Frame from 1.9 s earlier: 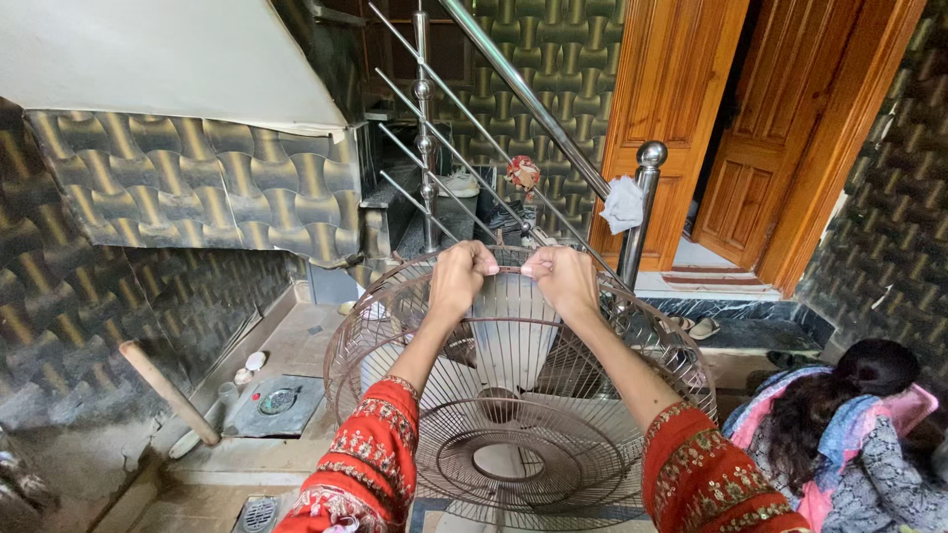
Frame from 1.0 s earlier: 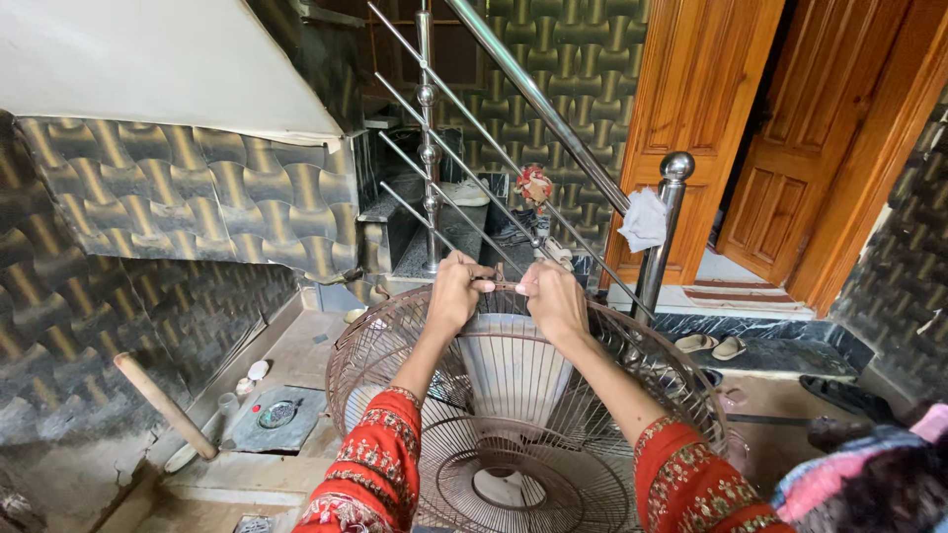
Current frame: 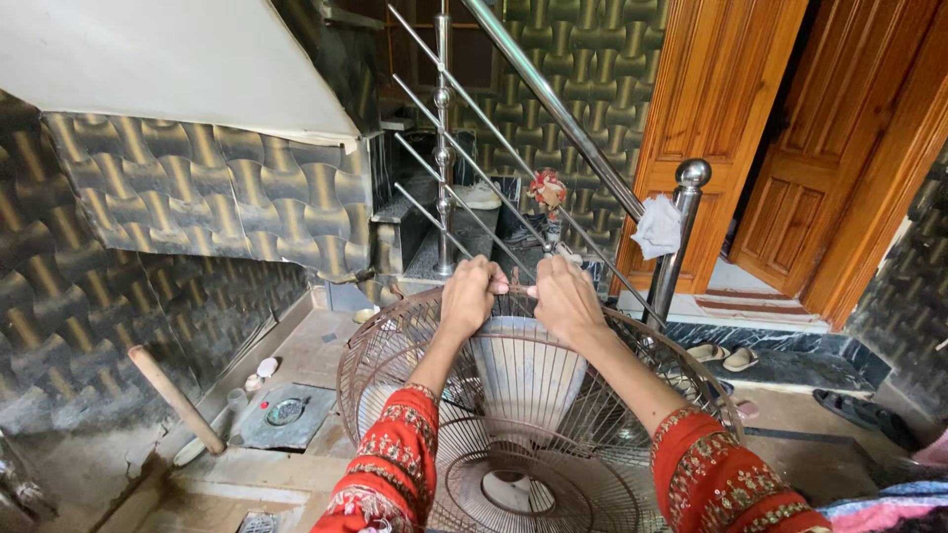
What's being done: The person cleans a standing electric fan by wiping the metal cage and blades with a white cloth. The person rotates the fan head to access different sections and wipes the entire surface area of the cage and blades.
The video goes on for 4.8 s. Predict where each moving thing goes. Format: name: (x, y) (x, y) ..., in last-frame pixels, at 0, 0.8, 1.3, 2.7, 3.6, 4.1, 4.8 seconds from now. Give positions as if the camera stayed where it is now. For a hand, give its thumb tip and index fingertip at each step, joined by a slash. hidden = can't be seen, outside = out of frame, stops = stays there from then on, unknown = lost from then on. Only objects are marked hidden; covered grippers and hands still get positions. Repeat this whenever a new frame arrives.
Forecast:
left hand: (500, 284)/(501, 283) (499, 284)/(500, 286) (498, 282)/(501, 280) (492, 291)/(508, 284) (497, 293)/(513, 286) (447, 312)/(458, 286) (393, 327)/(383, 300)
right hand: (535, 291)/(545, 279) (551, 273)/(550, 260) (545, 293)/(536, 290) (561, 319)/(533, 281) (537, 293)/(537, 292) (546, 282)/(540, 279) (433, 313)/(427, 290)

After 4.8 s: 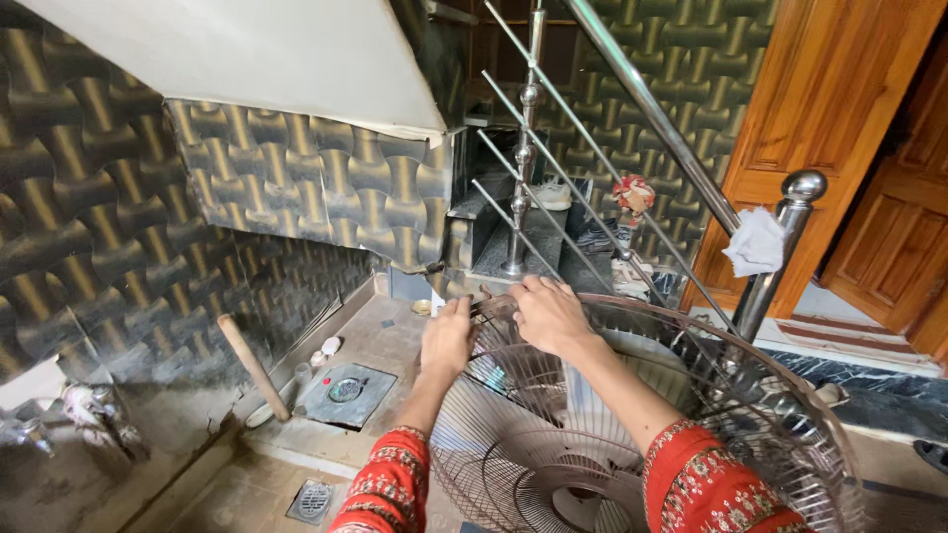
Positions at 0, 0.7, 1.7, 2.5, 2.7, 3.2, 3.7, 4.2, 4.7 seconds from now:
pedestal fan with brown wire cage: (622, 432) (608, 429) (600, 423) (600, 430) (596, 431) (588, 433) (589, 440) (583, 439) (560, 437)
left hand: (474, 327)/(466, 299) (473, 329)/(480, 325) (493, 307)/(493, 291) (497, 325)/(500, 297) (503, 328)/(502, 301) (506, 342)/(488, 294) (502, 339)/(485, 293) (504, 338)/(481, 300) (453, 354)/(419, 323)
right hand: (520, 316)/(514, 293) (517, 323)/(512, 297) (523, 309)/(516, 301) (510, 306)/(503, 293) (510, 308)/(507, 299) (511, 344)/(504, 293) (518, 382)/(496, 299) (515, 381)/(497, 295) (457, 388)/(452, 306)

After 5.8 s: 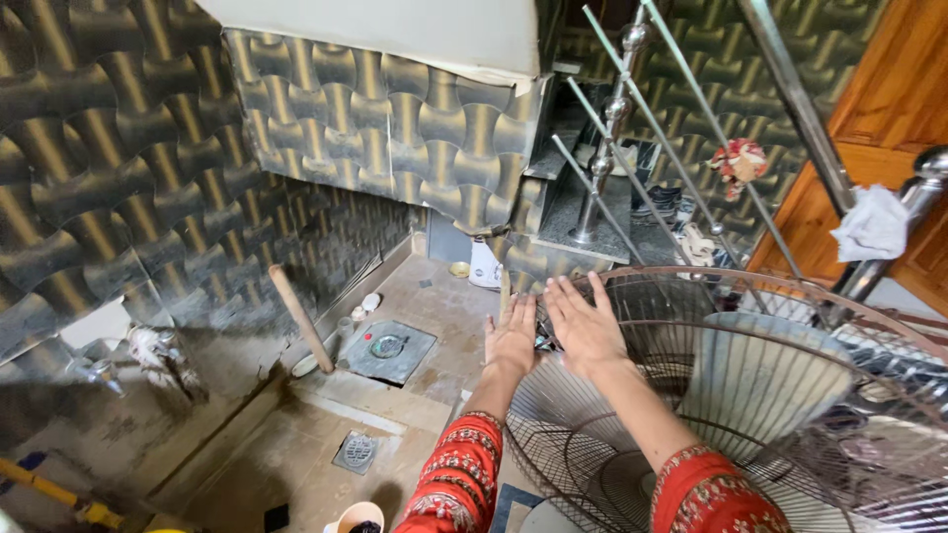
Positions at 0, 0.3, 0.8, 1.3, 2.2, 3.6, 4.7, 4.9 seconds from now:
pedestal fan with brown wire cage: (718, 415) (721, 419) (754, 444) (797, 461) (817, 483) (886, 517) (852, 498) (847, 491)
left hand: (543, 358)/(530, 291) (555, 360)/(542, 283) (784, 367)/(806, 298) (875, 384)/(823, 320) (841, 361)/(787, 313) outside/(912, 353) outside/(888, 344) (920, 401)/(939, 323)
right hand: (568, 361)/(549, 289) (595, 362)/(581, 290) (800, 402)/(834, 317) (877, 445)/(933, 344) (931, 447)/outside outside (930, 406)/(909, 360) (931, 407)/(916, 373)

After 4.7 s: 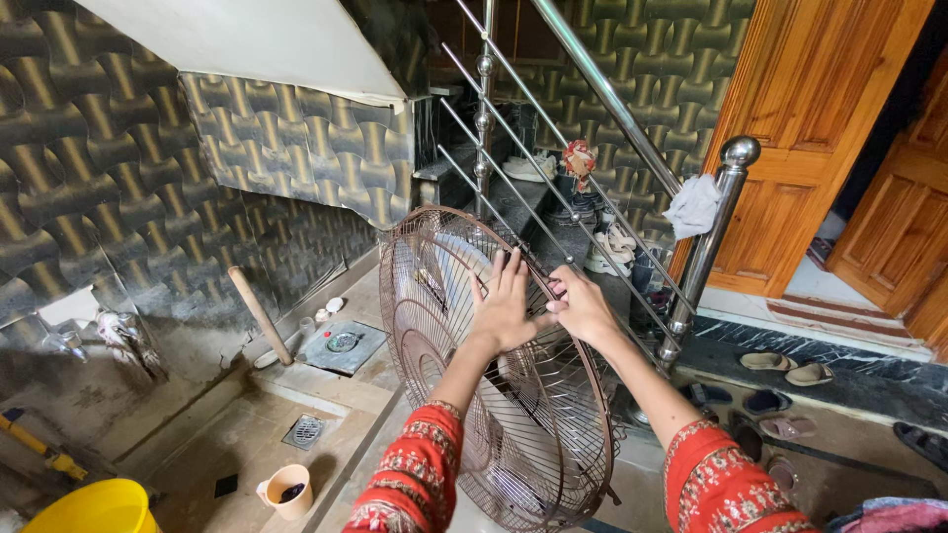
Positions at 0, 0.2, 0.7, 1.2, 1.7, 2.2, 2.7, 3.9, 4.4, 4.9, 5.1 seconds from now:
left hand: (555, 321)/(519, 262) (545, 301)/(549, 246) (563, 296)/(561, 273) (559, 304)/(569, 276) (557, 306)/(568, 281) (561, 307)/(570, 280) (575, 325)/(562, 283) (591, 419)/(591, 350) (610, 433)/(589, 350) (605, 433)/(587, 350) (613, 433)/(595, 361)
right hand: (558, 306)/(550, 277) (561, 307)/(553, 285) (573, 300)/(564, 277) (576, 303)/(574, 282) (587, 316)/(578, 287) (586, 312)/(578, 297) (606, 361)/(585, 315) (631, 410)/(624, 380) (622, 399)/(616, 390) (613, 397)/(609, 388) (618, 406)/(621, 389)

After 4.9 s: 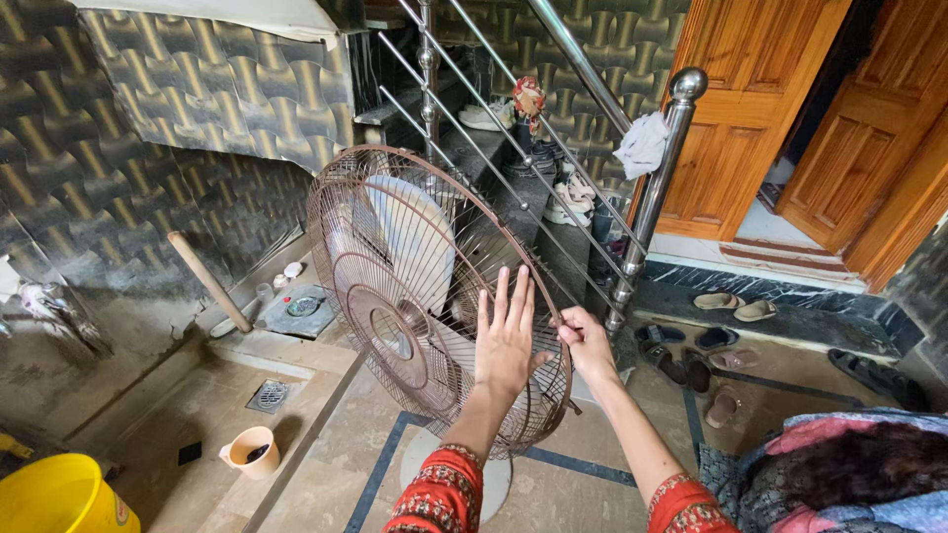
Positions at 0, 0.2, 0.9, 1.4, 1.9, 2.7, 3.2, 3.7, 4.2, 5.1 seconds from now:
left hand: (548, 359)/(527, 278) (556, 358)/(535, 288) (526, 417)/(564, 366) (550, 406)/(557, 372) (545, 405)/(554, 372) (541, 403)/(556, 370) (539, 402)/(551, 366) (545, 401)/(556, 368) (545, 411)/(561, 369) (515, 450)/(509, 439)
right hand: (560, 328)/(556, 320) (565, 336)/(568, 320) (577, 410)/(579, 389) (576, 394)/(571, 398) (566, 393)/(571, 416) (566, 389)/(585, 408) (573, 391)/(565, 387) (562, 408)/(559, 391) (569, 409)/(571, 395) (526, 439)/(539, 427)

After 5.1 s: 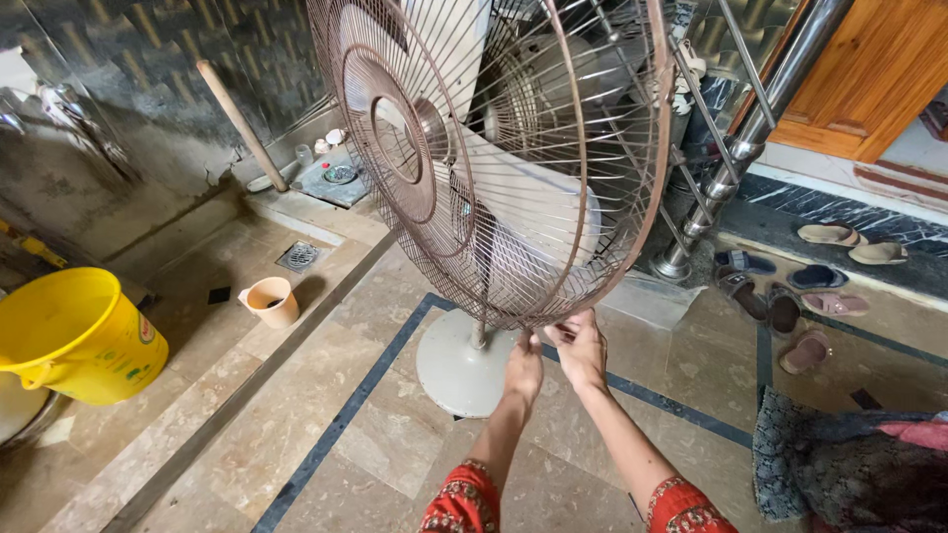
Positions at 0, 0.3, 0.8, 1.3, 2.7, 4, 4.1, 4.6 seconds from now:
pedestal fan with brown wire cage: (481, 148) (484, 151) (503, 137) (513, 141) (508, 137) (503, 150) stops
left hand: (534, 336)/(529, 325) (535, 320)/(527, 312) (544, 316)/(537, 316) (551, 321)/(540, 319) (503, 350)/(485, 333) (404, 278)/(436, 310) (408, 274)/(439, 304) (427, 262)/(461, 285)
right hand: (549, 327)/(568, 316) (551, 323)/(565, 315) (562, 328)/(568, 324) (548, 327)/(569, 308) (551, 346)/(560, 327) (481, 339)/(519, 327) (475, 329)/(517, 329) (464, 308)/(496, 302)

